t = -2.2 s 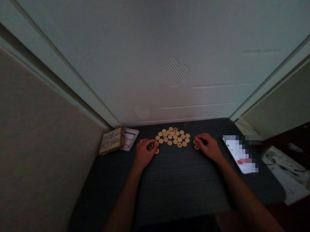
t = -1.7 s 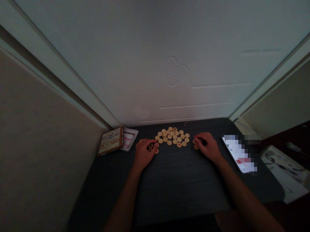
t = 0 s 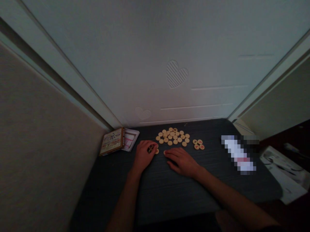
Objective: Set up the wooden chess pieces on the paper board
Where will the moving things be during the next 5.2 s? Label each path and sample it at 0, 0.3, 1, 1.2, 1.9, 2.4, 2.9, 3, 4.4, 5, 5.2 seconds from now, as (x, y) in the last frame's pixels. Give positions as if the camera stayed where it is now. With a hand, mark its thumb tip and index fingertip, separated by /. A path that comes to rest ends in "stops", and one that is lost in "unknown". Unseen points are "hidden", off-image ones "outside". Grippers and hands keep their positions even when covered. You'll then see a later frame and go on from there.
round wooden chess piece: (165, 152) (161, 151) stops
round wooden chess piece: (184, 144) (184, 144) (184, 144) (184, 144) (184, 144) (184, 144) (184, 145) (184, 146) (186, 152) (186, 150) (187, 150)
right hand: (169, 164)/(163, 156) (164, 164)/(159, 155) (163, 165)/(157, 157) (163, 165)/(158, 156) (164, 164)/(158, 155) (166, 159)/(162, 152) (185, 158)/(181, 152) (184, 157)/(180, 151) (187, 153)/(182, 152) (187, 154)/(183, 147) (187, 154)/(184, 146)

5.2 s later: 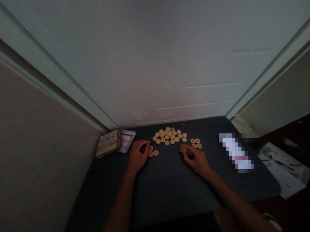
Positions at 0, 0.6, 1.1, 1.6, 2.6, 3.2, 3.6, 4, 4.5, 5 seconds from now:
round wooden chess piece: (184, 150) (183, 152) (178, 154) (158, 149) (158, 147) (155, 148) stops
left hand: (149, 145)/(150, 143) (149, 144)/(150, 143) (149, 145)/(150, 144) (148, 145)/(150, 144) (149, 145)/(151, 144) (150, 145)/(151, 144) (145, 143)/(149, 143) (141, 142)/(147, 141) (169, 155)/(172, 152) (178, 162)/(180, 161)
right hand: (184, 154)/(181, 146) (182, 155)/(181, 151) (178, 157)/(175, 154) (159, 152)/(156, 148) (164, 151)/(156, 149) (162, 153)/(153, 150) (163, 152)/(154, 149) (183, 143)/(178, 140) (186, 149)/(181, 145) (186, 150)/(181, 145)

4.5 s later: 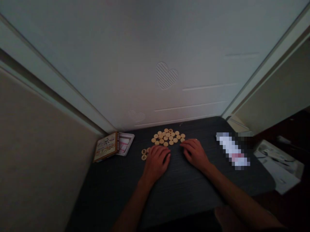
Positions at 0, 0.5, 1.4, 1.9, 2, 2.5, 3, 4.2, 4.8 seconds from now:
round wooden chess piece: (183, 140) (181, 144) (181, 152) (180, 153) (180, 153) (178, 154) (179, 155) (182, 153) (187, 152)
left hand: (169, 156)/(171, 152) (178, 163)/(180, 162) (181, 157)/(184, 150) (181, 156)/(183, 152) (181, 155)/(182, 153) (179, 151)/(180, 150) (180, 153)/(180, 150) (182, 155)/(184, 153) (185, 159)/(186, 154)
right hand: (185, 150)/(180, 146) (185, 151)/(179, 146) (192, 158)/(187, 156) (192, 157)/(187, 155) (192, 157)/(187, 155) (192, 157)/(187, 155) (190, 159)/(185, 157) (192, 157)/(187, 154) (197, 148)/(194, 141)

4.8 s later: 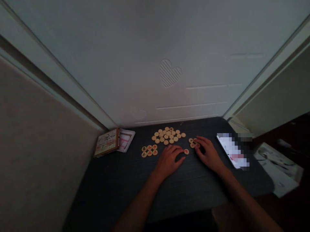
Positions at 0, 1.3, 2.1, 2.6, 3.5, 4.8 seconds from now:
round wooden chess piece: (166, 142) (166, 142) hidden hidden (179, 151) (178, 147)
left hand: (184, 158)/(186, 153) (189, 151)/(190, 148) (175, 148)/(175, 142) (175, 153)/(177, 148) (180, 153)/(183, 150) (179, 150)/(178, 144)

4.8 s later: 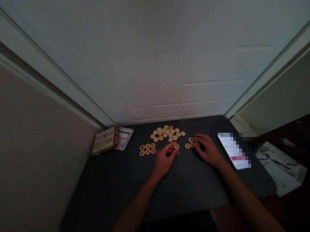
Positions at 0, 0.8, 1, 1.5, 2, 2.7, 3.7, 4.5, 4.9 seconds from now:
round wooden chess piece: (176, 146) (179, 148) (179, 148) (181, 145) (183, 141) (186, 140) stops
round wooden chess piece: (170, 140) (170, 140) (170, 140) (170, 140) (170, 140) (170, 140) (173, 145) (171, 150) (171, 152)
left hand: (178, 150)/(177, 143) (176, 153)/(180, 148) (178, 152)/(178, 150) (180, 153)/(182, 148) (182, 150)/(185, 142) (182, 150)/(187, 143) (174, 148)/(174, 145) (173, 153)/(172, 147) (171, 151)/(172, 147)
right hand: (195, 146)/(192, 139) (195, 146)/(192, 139) (194, 146)/(192, 139) (195, 146)/(192, 139) (194, 146)/(192, 139) (194, 147)/(192, 140) (194, 146)/(192, 140) (178, 154)/(172, 150) (174, 156)/(170, 150)

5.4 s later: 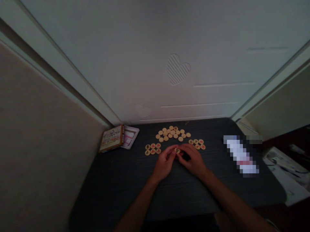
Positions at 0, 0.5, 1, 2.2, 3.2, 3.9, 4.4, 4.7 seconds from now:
round wooden chess piece: (178, 151) (179, 152) (171, 153) (163, 151) (163, 150) (163, 150) hidden hidden
round wooden chess piece: (166, 139) (166, 139) (166, 139) (166, 139) (166, 144) (173, 149) stops
left hand: (177, 151)/(179, 147) (177, 152)/(179, 148) (142, 140)/(145, 138) (145, 143)/(148, 141) (145, 143)/(149, 141) (147, 144)/(150, 143) (170, 154)/(170, 149) (171, 155)/(170, 151)
right hand: (180, 155)/(177, 149) (179, 156)/(177, 150) (173, 158)/(171, 155) (167, 154)/(163, 152) (173, 151)/(164, 146) (174, 151)/(170, 146) stops

